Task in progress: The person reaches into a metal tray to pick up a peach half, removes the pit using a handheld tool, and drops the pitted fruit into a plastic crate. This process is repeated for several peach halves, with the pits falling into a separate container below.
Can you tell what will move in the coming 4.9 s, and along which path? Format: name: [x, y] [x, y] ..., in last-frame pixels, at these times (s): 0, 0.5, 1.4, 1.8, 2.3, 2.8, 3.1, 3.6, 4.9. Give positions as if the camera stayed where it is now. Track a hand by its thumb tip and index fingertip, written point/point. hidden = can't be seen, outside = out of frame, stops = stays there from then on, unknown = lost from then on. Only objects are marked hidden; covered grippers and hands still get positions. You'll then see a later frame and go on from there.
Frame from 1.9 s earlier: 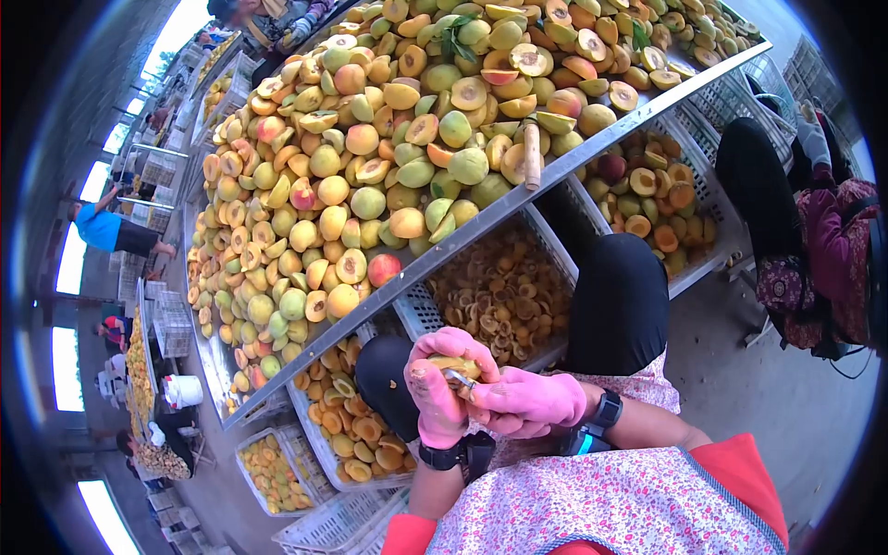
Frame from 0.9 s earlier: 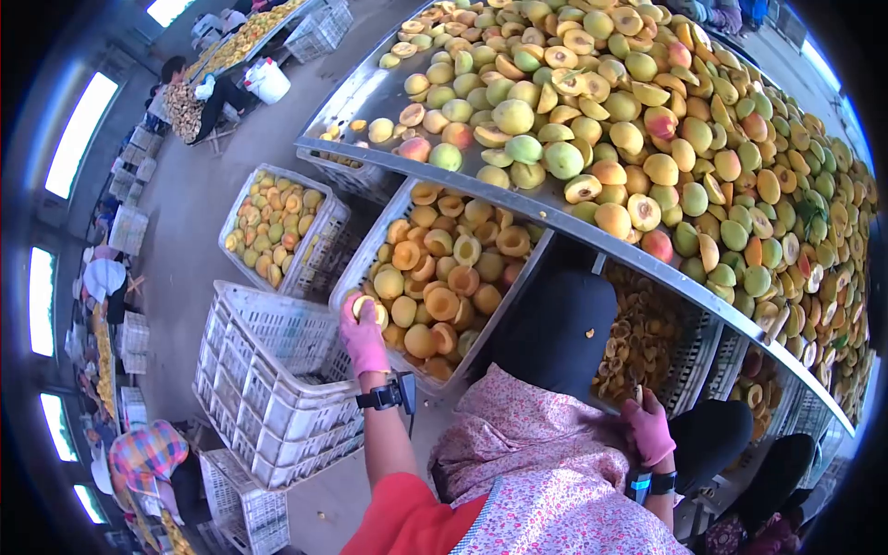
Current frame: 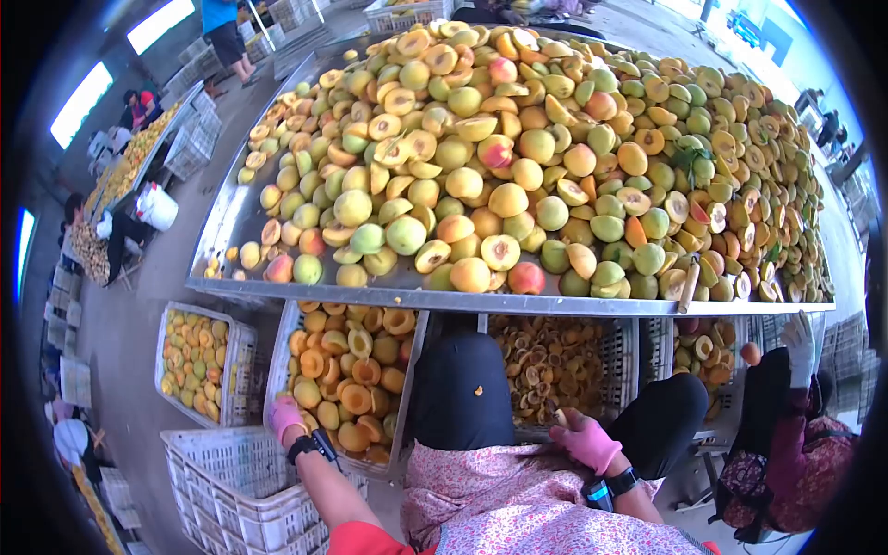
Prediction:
wooden-handled pitting tool: [562, 418] [571, 406] [598, 396] [595, 396] [615, 394] [595, 421] [594, 413] [579, 417] [597, 432]
yellow peach half: hidden [506, 185] [597, 374] [593, 371] [608, 396] [602, 386] [600, 399] [595, 401] [603, 409]
left hand: [289, 397]/[289, 400] [530, 212]/[502, 182] [577, 352]/[592, 345] [567, 360]/[585, 347] [599, 399]/[601, 363] [586, 379]/[597, 351] [588, 384]/[595, 369] [592, 391]/[587, 375] [615, 404]/[607, 388]
right hand: [552, 433]/[556, 420] [567, 419]/[574, 397] [593, 415]/[603, 411] [591, 415]/[599, 404] [601, 404]/[602, 394] [590, 442]/[593, 419] [590, 432]/[595, 418] [579, 434]/[574, 429] [598, 438]/[585, 461]

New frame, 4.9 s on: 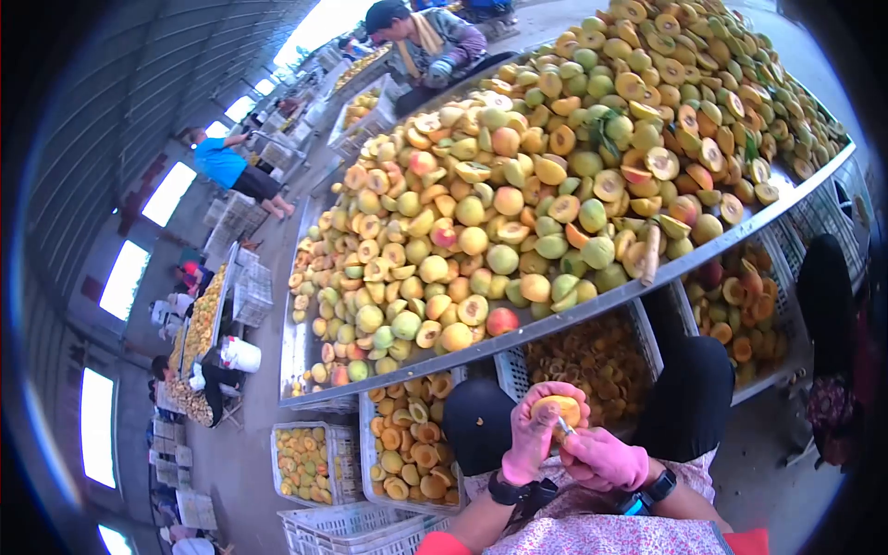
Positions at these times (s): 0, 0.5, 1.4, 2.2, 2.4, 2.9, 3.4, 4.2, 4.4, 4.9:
wooden-handled pitting tool: [568, 433] [571, 443] [575, 441] [595, 410] [596, 414] [593, 426] [579, 408] [601, 402] [583, 394] [539, 416]
yellow peach half: [556, 412] [560, 418] [567, 408] [438, 456] [407, 491] [444, 498] hidden hidden hidden hidden
yellow peach half: [473, 311] [473, 311] [473, 311] [473, 311] [473, 311] [473, 311] [473, 311] [484, 312] [476, 304] [518, 397]
left hand: [551, 407]/[569, 392] [556, 421]/[578, 402] [550, 411]/[575, 392] [426, 450]/[435, 437] [413, 487]/[402, 485] [445, 498]/[430, 493] [444, 494]/[444, 490] [491, 318]/[474, 302] [493, 307]/[481, 296] [494, 400]/[519, 375]
right hand: [566, 438]/[567, 461] [572, 443]/[573, 470] [578, 430]/[581, 461] [598, 425]/[594, 401] [599, 426]/[589, 402] [589, 434]/[588, 410] [573, 424]/[581, 388] [599, 417]/[608, 395] [580, 413]/[587, 392] [534, 434]/[550, 424]

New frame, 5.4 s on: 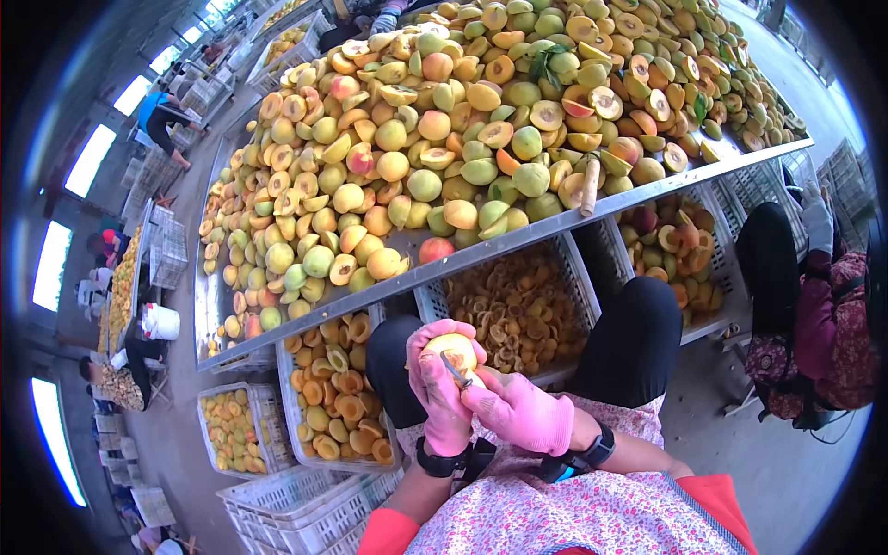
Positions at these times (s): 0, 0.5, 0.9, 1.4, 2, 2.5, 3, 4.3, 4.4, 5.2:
wooden-handled pitting tool: [469, 382] [492, 388] [537, 379] [503, 365] [498, 377] [519, 364] [520, 353] [470, 348] [466, 357] [500, 380]
yellow peach half: [450, 357] [472, 360] [483, 339] [332, 406] hidden hidden hidden hidden hidden hidden
orange-yellow peach half: [354, 237] [354, 237] [354, 237] [354, 237] [354, 237] [354, 237] [345, 229] [447, 329] [445, 337] [457, 344]
left hand: [424, 363]/[452, 330] [462, 363]/[476, 339] [445, 328]/[493, 315] [333, 403]/[322, 396] [345, 334]/[323, 330] [332, 359]/[324, 358] [349, 227]/[343, 214] [394, 326]/[439, 306] [392, 337]/[437, 313] [400, 321]/[466, 319]
right hand: [468, 393]/[468, 398] [499, 382]/[502, 418] [551, 363]/[543, 402] [504, 381]/[505, 383] [495, 390]/[502, 393] [511, 378]/[518, 379] [514, 370]/[521, 370] [466, 374]/[484, 360] [464, 379]/[477, 362] [512, 385]/[498, 407]

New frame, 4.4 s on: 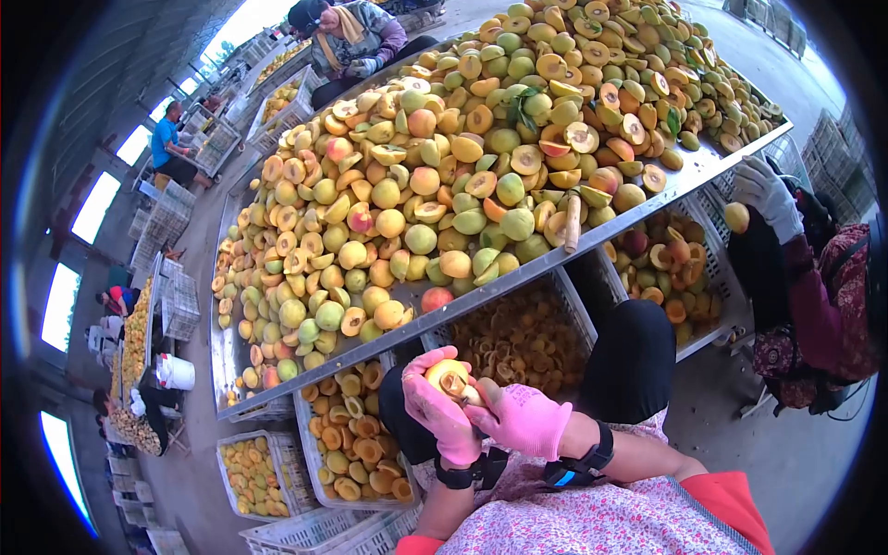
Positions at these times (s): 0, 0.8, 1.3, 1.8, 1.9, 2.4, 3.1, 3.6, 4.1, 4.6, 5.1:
wooden-handled pitting tool: [468, 394] [499, 412] [520, 399] [516, 404] [516, 404] [510, 408] [515, 403] [529, 389] [470, 375] [458, 399] [474, 417]
orange-yellow peach half: [447, 377] [459, 383] [347, 459] [371, 442] [373, 441] [389, 442] hidden hidden hidden hidden hidden
yellow peach half: hidden hidden hidden hidden hidden hidden hidden [351, 248] [396, 349] [433, 384] [453, 394]
left hand: [397, 381]/[437, 357] [404, 367]/[464, 360] [344, 456]/[332, 448] [360, 443]/[354, 436] [365, 441]/[358, 436] [387, 445]/[377, 438] [386, 444]/[387, 440] [351, 267]/[355, 243] [353, 333]/[393, 317] [391, 386]/[428, 358] [415, 398]/[459, 368]
right hand: [467, 414]/[478, 398] [509, 416]/[499, 436] [516, 412]/[524, 413] [513, 416]/[520, 416] [513, 416]/[519, 416] [509, 422]/[517, 420] [510, 418]/[524, 413] [523, 404]/[537, 403] [470, 397]/[478, 378] [456, 420]/[467, 403] [477, 417]/[481, 441]

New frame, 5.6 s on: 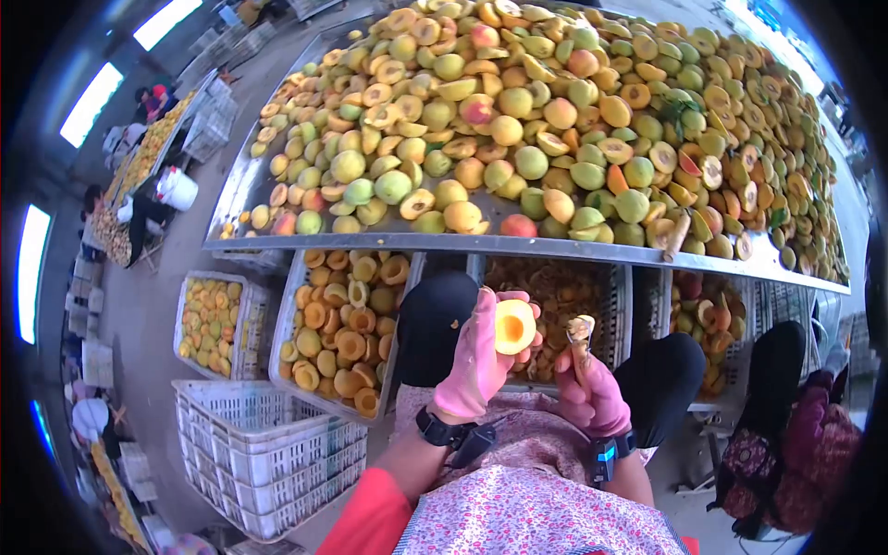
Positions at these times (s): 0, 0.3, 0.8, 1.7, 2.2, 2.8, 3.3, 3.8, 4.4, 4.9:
wooden-handled pitting tool: [580, 351] [551, 363] [541, 378] [542, 376] [565, 360] [564, 326] [559, 337] [550, 346] [542, 358] [537, 364]
yellow peach half: [512, 326] [337, 326] hidden hidden hidden hidden hidden hidden hidden hidden
yellow peach half: hidden hidden hidden hidden hidden [544, 287] [551, 310] [547, 321] [535, 333] [545, 341]
left hand: [483, 293]/[520, 298] [346, 316]/[337, 306] [387, 289]/[378, 276] [395, 255]/[384, 248] [509, 142]/[511, 118] [519, 257]/[554, 277] [535, 300]/[555, 301] [534, 312]/[547, 309] [520, 312]/[542, 307] [533, 336]/[544, 320]
right hand: [579, 366]/[558, 372] [544, 382]/[552, 351] [533, 393]/[541, 362] [536, 389]/[547, 358] [558, 373]/[569, 352] [555, 349]/[573, 327] [546, 359]/[565, 342] [538, 366]/[554, 355] [532, 378]/[549, 370] [526, 382]/[540, 372]

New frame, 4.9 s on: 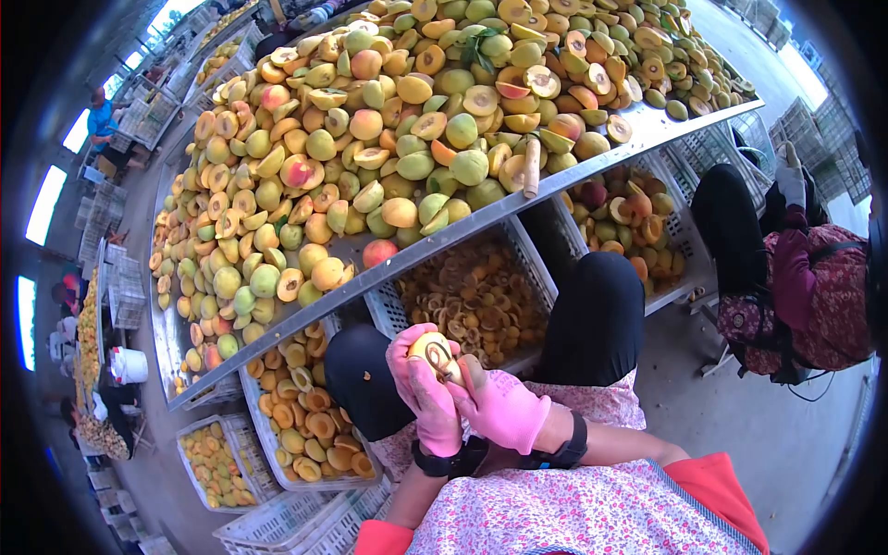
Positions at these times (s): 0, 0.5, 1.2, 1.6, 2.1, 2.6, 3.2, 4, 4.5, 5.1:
wooden-handled pitting tool: [451, 369] [451, 382] [462, 396] [467, 417] [466, 348] [482, 342] [456, 367] [484, 341] [486, 331] [449, 333]
yellow peach half: [430, 354] [438, 363] [449, 376] [453, 369] [410, 350] [292, 420] [252, 350] hidden hidden hidden
yellow peach half: hidden hidden hidden hidden hidden hidden hidden hidden [267, 159] [420, 303]
left hand: [411, 359]/[424, 333] [399, 348]/[434, 340] [425, 347]/[459, 361] [416, 335]/[465, 349] [367, 342]/[407, 319] [277, 422]/[282, 412] [252, 353]/[242, 352] [236, 344]/[238, 344] [314, 174]/[295, 159] [376, 294]/[405, 271]
right hand: [448, 392]/[459, 374] [449, 403]/[453, 362] [465, 397]/[473, 421] [482, 406]/[486, 435] [453, 375]/[460, 338] [470, 360]/[471, 347] [454, 379]/[457, 372] [479, 360]/[489, 354] [477, 351]/[488, 344] [447, 358]/[460, 334]

